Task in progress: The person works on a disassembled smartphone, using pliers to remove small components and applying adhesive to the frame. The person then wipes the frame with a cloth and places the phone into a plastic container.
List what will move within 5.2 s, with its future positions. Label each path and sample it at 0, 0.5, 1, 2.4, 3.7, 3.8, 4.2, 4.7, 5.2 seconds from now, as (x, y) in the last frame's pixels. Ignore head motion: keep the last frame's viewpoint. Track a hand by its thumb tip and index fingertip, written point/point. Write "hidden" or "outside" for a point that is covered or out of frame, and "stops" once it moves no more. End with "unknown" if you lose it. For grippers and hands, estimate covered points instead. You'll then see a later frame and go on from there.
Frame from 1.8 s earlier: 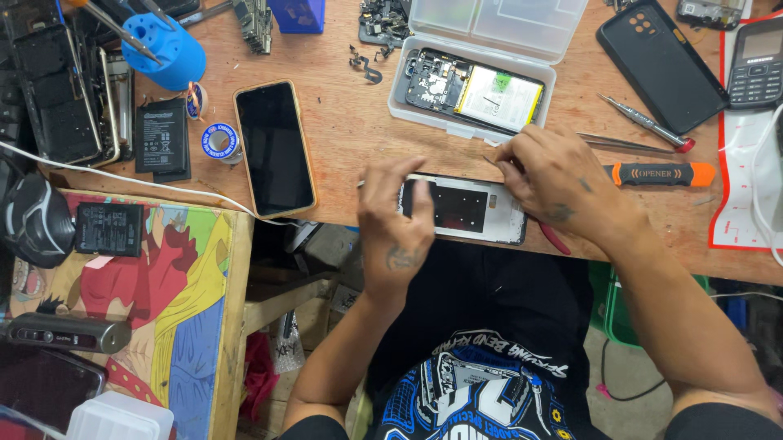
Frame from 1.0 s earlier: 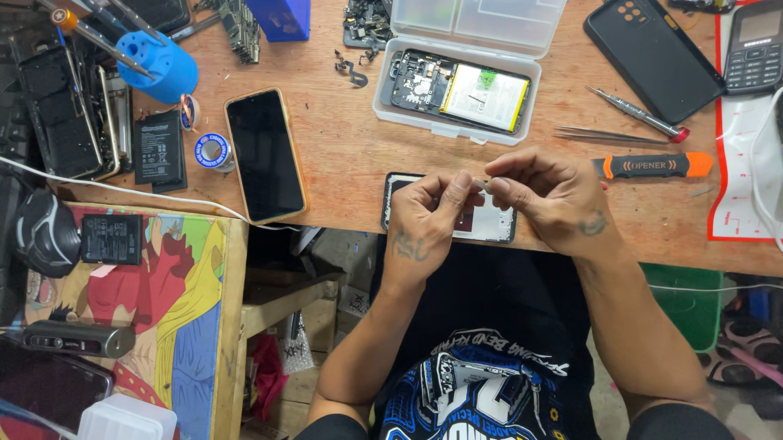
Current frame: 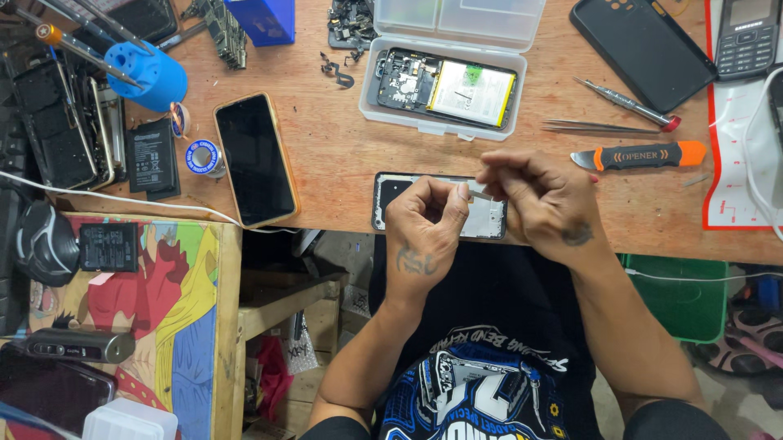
tiny thin side-button strip: (473, 191) (482, 199) (486, 195) (492, 210) (493, 212) (493, 212) (492, 216) (489, 213) (490, 223)
left hand: (466, 184)/(468, 202) (478, 197)/(485, 192) (480, 198)/(486, 194) (484, 215)/(490, 207) (484, 217)/(490, 211) (485, 217)/(491, 211) (485, 219)/(490, 215) (484, 218)/(486, 216) (486, 227)/(485, 230)
right hand: (502, 173)/(487, 159) (494, 200)/(489, 184) (494, 204)/(495, 187) (505, 209)/(500, 191) (505, 211)/(500, 193) (506, 211)/(501, 194) (507, 214)/(499, 197) (508, 214)/(501, 201) (507, 233)/(500, 215)

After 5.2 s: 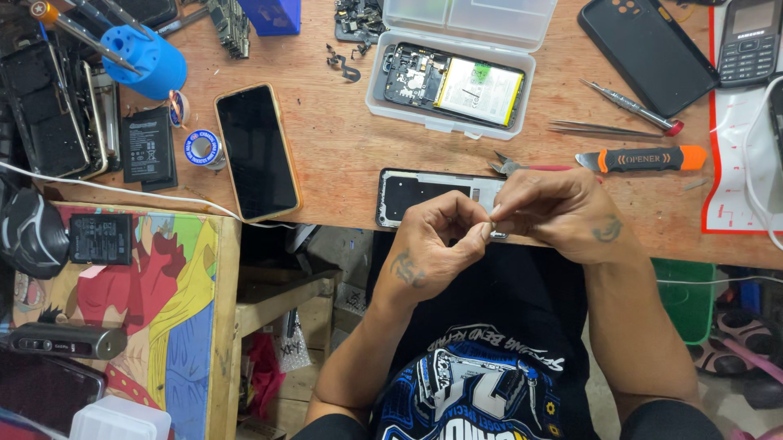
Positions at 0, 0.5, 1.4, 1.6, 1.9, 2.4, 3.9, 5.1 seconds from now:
tiny thin side-button strip: (492, 222) (489, 218) (498, 191) (484, 193) (476, 189) (474, 170) stops
left hand: (489, 226)/(488, 229) (488, 221)/(488, 224) (439, 177)/(436, 155) (444, 174)/(440, 168) (443, 169)/(435, 170) (451, 170)/(453, 170) (464, 170)/(453, 175) (473, 172)/(455, 174)
right hand: (509, 233)/(502, 215) (495, 231)/(495, 218) (509, 198)/(511, 192) (496, 197)/(494, 191) (487, 196)/(494, 191) (483, 182)/(493, 176) (483, 174)/(498, 171) (485, 176)/(499, 171)

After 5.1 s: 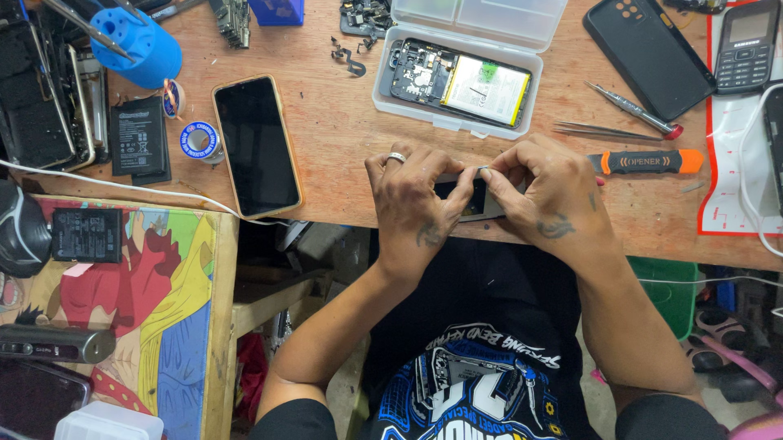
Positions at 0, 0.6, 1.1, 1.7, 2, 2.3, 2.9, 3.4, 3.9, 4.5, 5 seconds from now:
left hand: (476, 171)/(458, 174) (473, 170)/(455, 173) (474, 170)/(453, 176) (470, 168)/(451, 172) (471, 169)/(450, 172) (471, 168)/(452, 171) (472, 171)/(451, 174) (473, 171)/(449, 174) (445, 173)/(447, 161) (446, 178)/(450, 166) (459, 162)/(438, 168)
right hand: (487, 176)/(501, 171) (492, 180)/(499, 169) (501, 180)/(505, 169) (489, 178)/(494, 170) (480, 178)/(489, 172) (484, 178)/(497, 166) (498, 168)/(522, 149) (525, 160)/(552, 147) (489, 173)/(516, 109) (476, 172)/(495, 121) (503, 167)/(499, 134)

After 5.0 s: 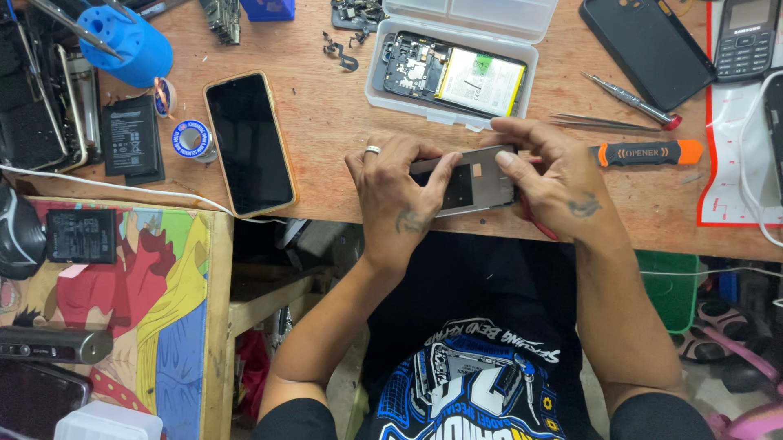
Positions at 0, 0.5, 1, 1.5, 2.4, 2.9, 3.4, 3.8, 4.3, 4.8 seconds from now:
phone back housing frame with black patch: (453, 185) (448, 184) (438, 195) (426, 191) (446, 212) (458, 208) stops
small thin metallic button strip: hidden hidden hidden hidden (568, 244) (476, 203) (463, 200) (464, 204) (467, 206) (473, 214)
left hand: (456, 156)/(435, 163) (434, 157)/(430, 159) (425, 175)/(417, 166) (388, 170)/(385, 171) (422, 221)/(409, 219) (459, 252)/(447, 236) (451, 192)/(460, 197) (455, 198)/(464, 204) (463, 208)/(468, 207) (467, 219)/(471, 205)
right hand: (500, 161)/(496, 128) (663, 154)/(674, 129) (682, 147)/(685, 131) (675, 196)/(684, 185) (569, 241)/(574, 233) (488, 208)/(492, 194) (473, 208)/(476, 197) (471, 210)/(471, 193) (476, 215)/(475, 202) (483, 220)/(479, 199)

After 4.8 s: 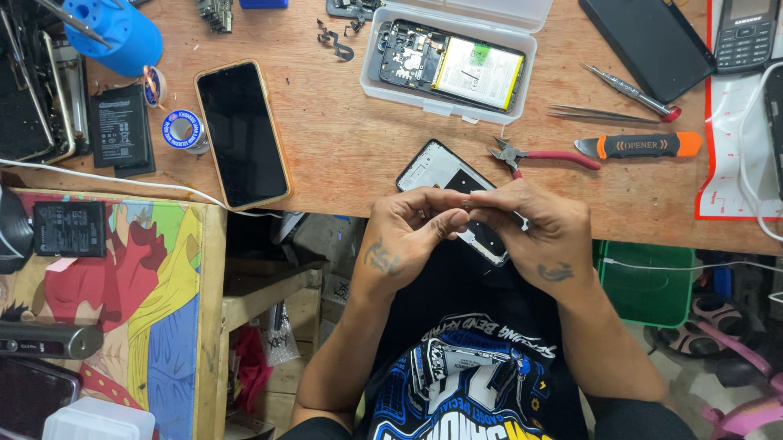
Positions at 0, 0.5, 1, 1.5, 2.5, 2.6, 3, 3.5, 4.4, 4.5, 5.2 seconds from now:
phone back housing frame with black patch: (455, 200) (455, 200) (455, 200) (455, 200) (455, 200) (455, 200) (455, 200) (455, 200) (459, 201) (455, 199) (452, 219)
small thin metallic button strip: (470, 208) (480, 214) (482, 217) (482, 218) (479, 219) (478, 219) (479, 222) (483, 225) (497, 205) (489, 205) (455, 201)
left hand: (464, 212)/(468, 198) (470, 218)/(477, 210) (471, 223)/(478, 215) (472, 226)/(478, 218) (471, 227)/(477, 220) (471, 228)/(474, 223) (475, 230)/(476, 227) (482, 230)/(483, 231) (421, 137)/(415, 141) (413, 138)/(408, 144) (405, 183)/(422, 183)
right hand: (479, 214)/(476, 192) (488, 221)/(488, 202) (491, 224)/(490, 207) (489, 226)/(489, 211) (486, 229)/(487, 211) (486, 229)/(485, 213) (488, 229)/(487, 215) (486, 234)/(488, 220) (506, 209)/(510, 200) (499, 209)/(504, 200) (462, 205)/(471, 200)

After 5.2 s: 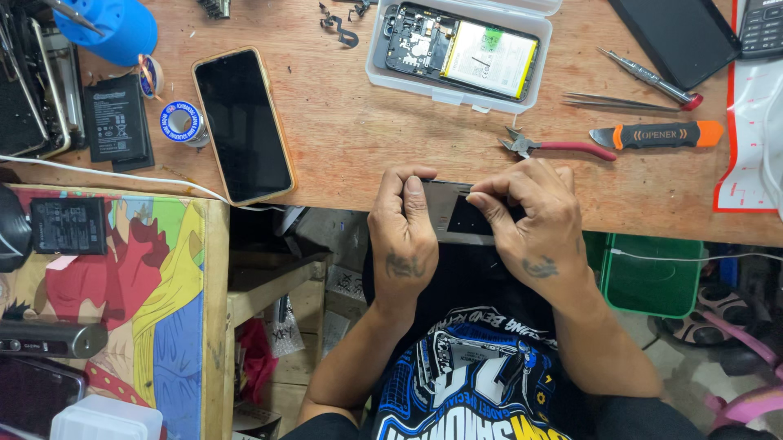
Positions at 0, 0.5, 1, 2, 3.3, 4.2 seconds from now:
left hand: (412, 175)/(429, 175) (448, 191)/(434, 180) (460, 194)/(438, 182) (456, 188)/(435, 182) (461, 187)/(433, 181) (462, 179)/(429, 172)
right hand: (470, 198)/(480, 192) (470, 196)/(485, 196) (473, 194)/(486, 197) (476, 194)/(491, 197) (483, 200)/(492, 196) (554, 143)/(557, 130)

